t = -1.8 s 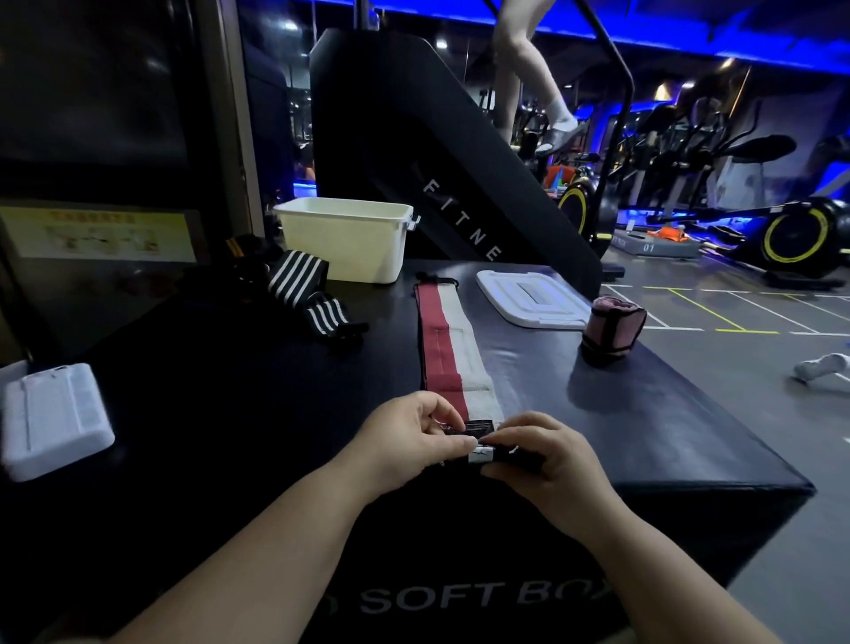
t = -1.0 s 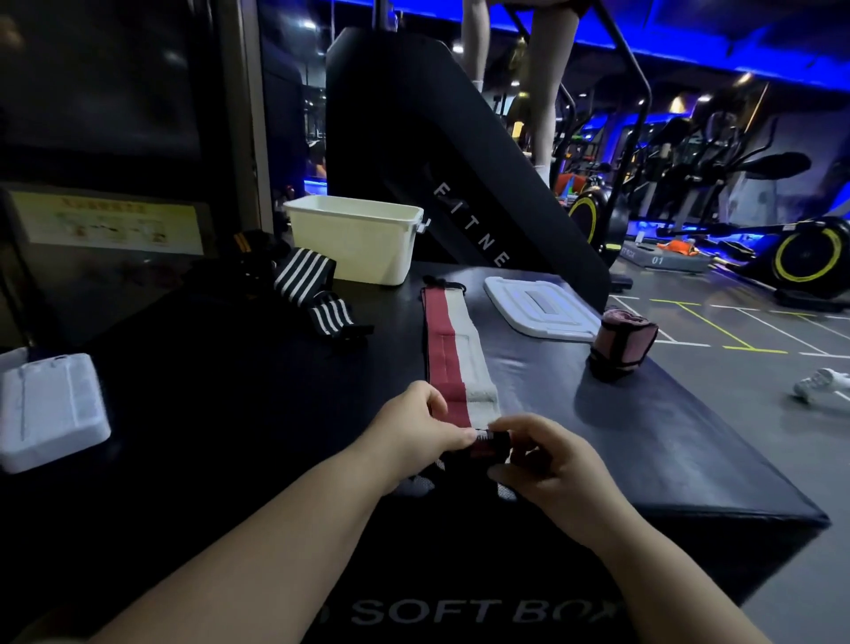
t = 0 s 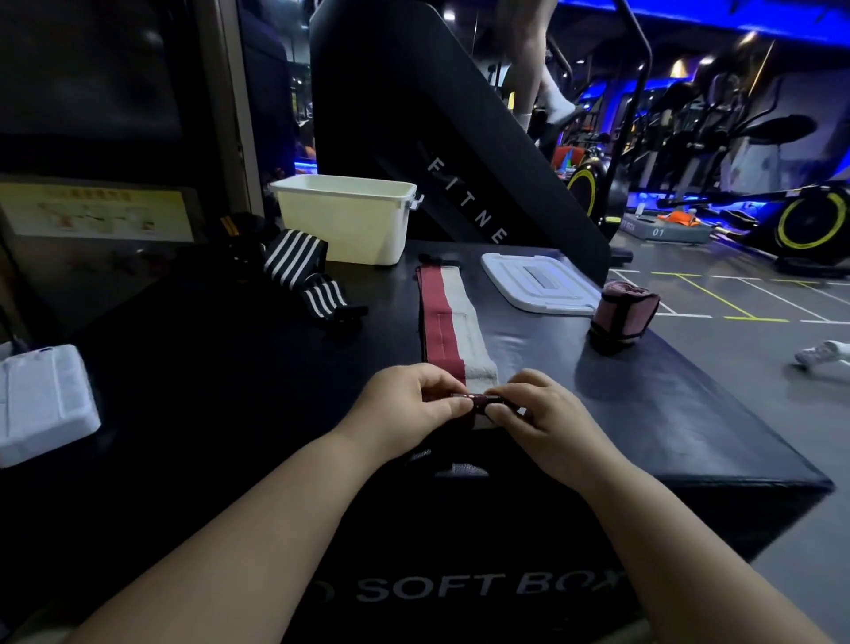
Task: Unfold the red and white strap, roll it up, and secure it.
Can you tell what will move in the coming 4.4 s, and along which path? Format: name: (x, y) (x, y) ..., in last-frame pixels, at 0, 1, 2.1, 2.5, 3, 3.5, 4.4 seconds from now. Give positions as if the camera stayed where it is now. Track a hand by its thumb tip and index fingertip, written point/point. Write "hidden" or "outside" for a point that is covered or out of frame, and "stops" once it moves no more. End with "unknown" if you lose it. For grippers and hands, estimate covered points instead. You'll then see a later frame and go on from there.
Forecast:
left hand: (470, 404)/(469, 398) (459, 374)/(449, 382) (458, 410)/(457, 360) (458, 399)/(456, 374) (461, 382)/(445, 394) (456, 372)/(454, 347) (481, 408)/(466, 360)
right hand: (490, 406)/(475, 399) (485, 384)/(472, 377) (493, 418)/(473, 368) (483, 402)/(474, 367) (484, 388)/(473, 373) (478, 369)/(487, 392) (453, 298)/(474, 309)

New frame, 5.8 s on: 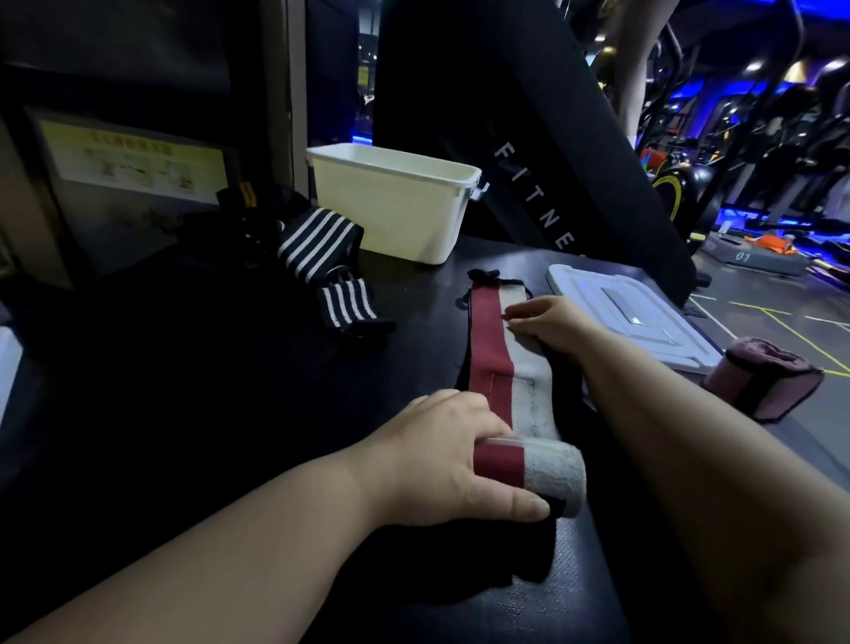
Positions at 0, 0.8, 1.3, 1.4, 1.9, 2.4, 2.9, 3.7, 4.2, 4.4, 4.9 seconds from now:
left hand: (549, 511)/(514, 464) (549, 521)/(511, 478) (550, 528)/(517, 485) (549, 526)/(514, 481) (549, 514)/(519, 463) (551, 524)/(515, 460) (547, 515)/(505, 472) (548, 518)/(525, 445) (523, 476)/(504, 431) (526, 454)/(503, 427) (507, 399)/(484, 416)
right hand: (509, 330)/(505, 324) (511, 328)/(501, 309) (491, 335)/(500, 306) (490, 334)/(502, 318) (487, 329)/(497, 314) (544, 390)/(534, 401) (542, 387)/(508, 398) (542, 498)/(521, 442) (544, 447)/(538, 431) (545, 463)/(540, 437) (541, 430)/(539, 422)

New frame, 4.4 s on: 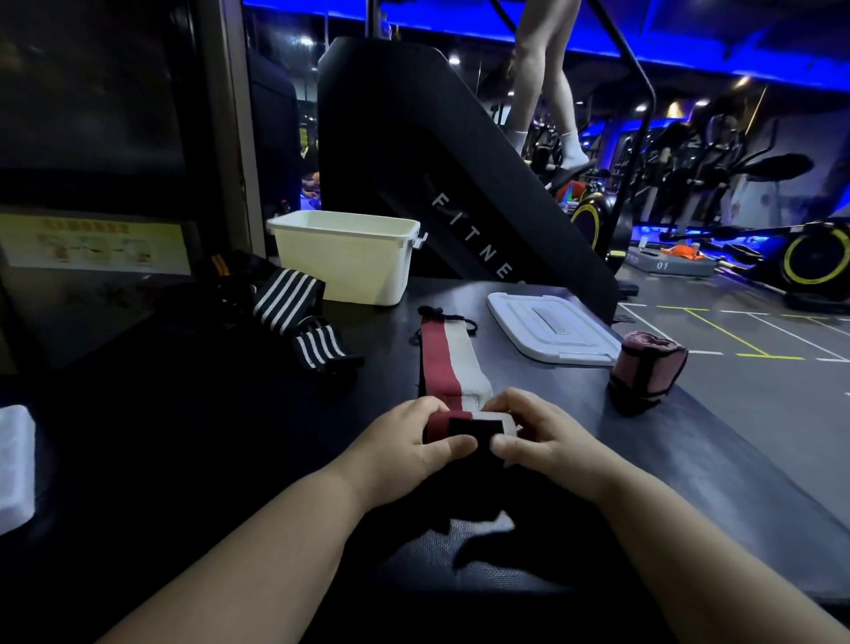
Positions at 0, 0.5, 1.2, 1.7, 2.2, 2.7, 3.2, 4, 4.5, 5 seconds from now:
red and white strap: (461, 398) (466, 406) (464, 406) stops
left hand: (475, 438)/(457, 423) (456, 400)/(442, 417) (468, 450)/(454, 391) (473, 459)/(463, 398) (475, 459)/(475, 393) (475, 451)/(473, 393) (475, 448)/(471, 393) (474, 449)/(475, 392) (474, 442)/(472, 389) (472, 430)/(449, 387)
right hand: (485, 437)/(484, 424) (482, 417)/(482, 413) (484, 402)/(480, 402) (485, 464)/(482, 413) (476, 384)/(485, 396) (467, 398)/(470, 380) (463, 397)/(473, 380) (463, 390)/(464, 370) (465, 390)/(458, 373) (489, 370)/(466, 382)

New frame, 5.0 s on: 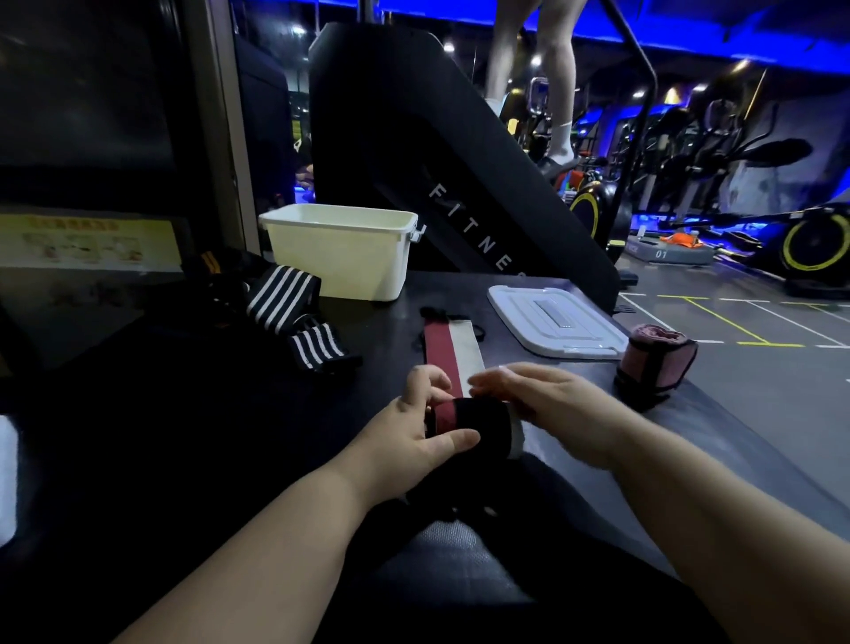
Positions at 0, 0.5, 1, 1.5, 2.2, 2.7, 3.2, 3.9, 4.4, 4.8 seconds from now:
left hand: (478, 433)/(452, 388) (462, 414)/(460, 383) (466, 402)/(455, 399) (473, 427)/(449, 391) (471, 424)/(455, 381) (475, 460)/(464, 386) (480, 425)/(460, 392) (462, 388)/(452, 395) (452, 401)/(448, 382) (449, 399)/(443, 373)
right hand: (494, 370)/(470, 382) (482, 377)/(464, 380) (473, 423)/(466, 401) (484, 414)/(472, 400) (482, 379)/(476, 402) (483, 386)/(475, 404) (481, 415)/(470, 395) (484, 404)/(469, 390) (481, 392)/(476, 396) (477, 390)/(470, 391)

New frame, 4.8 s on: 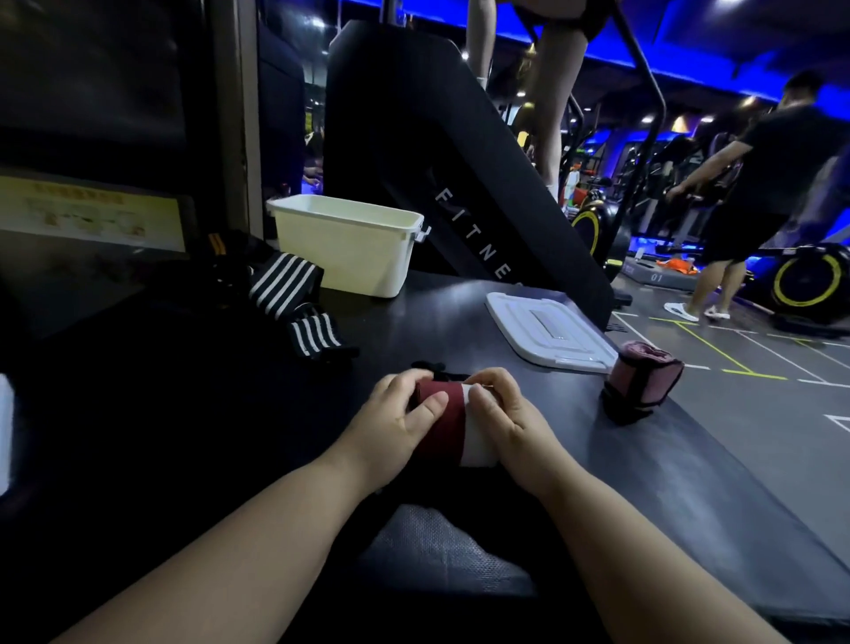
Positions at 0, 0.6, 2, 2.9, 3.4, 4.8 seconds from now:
red and white strap: (456, 422) (460, 417) (460, 403) (448, 407) (446, 415) (446, 418)
left hand: (441, 395)/(438, 370) (454, 402)/(444, 365) (440, 412)/(433, 377) (447, 427)/(421, 380) (457, 444)/(434, 370) (458, 445)/(438, 372)
right hand: (469, 388)/(463, 389) (478, 389)/(466, 383) (482, 378)/(492, 419) (460, 450)/(466, 389) (484, 359)/(466, 363) (469, 339)/(471, 378)

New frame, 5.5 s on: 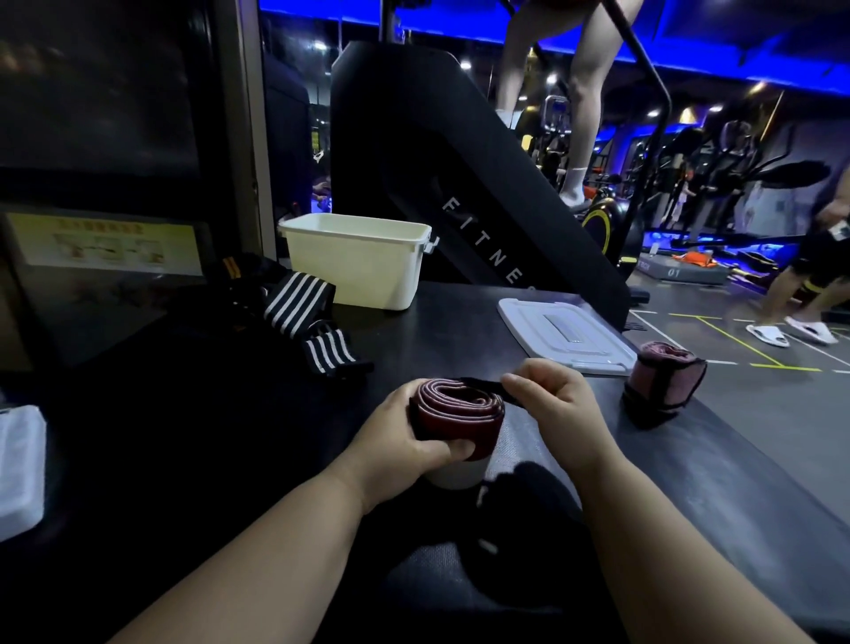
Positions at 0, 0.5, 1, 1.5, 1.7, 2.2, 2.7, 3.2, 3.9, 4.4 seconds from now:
red and white strap: (457, 429) (437, 416) (447, 414) (448, 411) (450, 413) (442, 413) (442, 411) (439, 410) stops
left hand: (469, 450)/(455, 393) (467, 437)/(425, 384) (456, 439)/(436, 378) (467, 448)/(424, 357) (464, 431)/(443, 371) (454, 412)/(432, 375) (452, 430)/(436, 363) (457, 421)/(437, 371) (451, 418)/(441, 376) (454, 423)/(434, 370)
right hand: (504, 377)/(517, 404) (467, 408)/(481, 413) (467, 410)/(478, 416) (466, 408)/(479, 411) (465, 408)/(479, 416) (463, 414)/(470, 410) (462, 423)/(469, 403) (460, 421)/(463, 401) (457, 428)/(468, 402) (448, 425)/(461, 397)

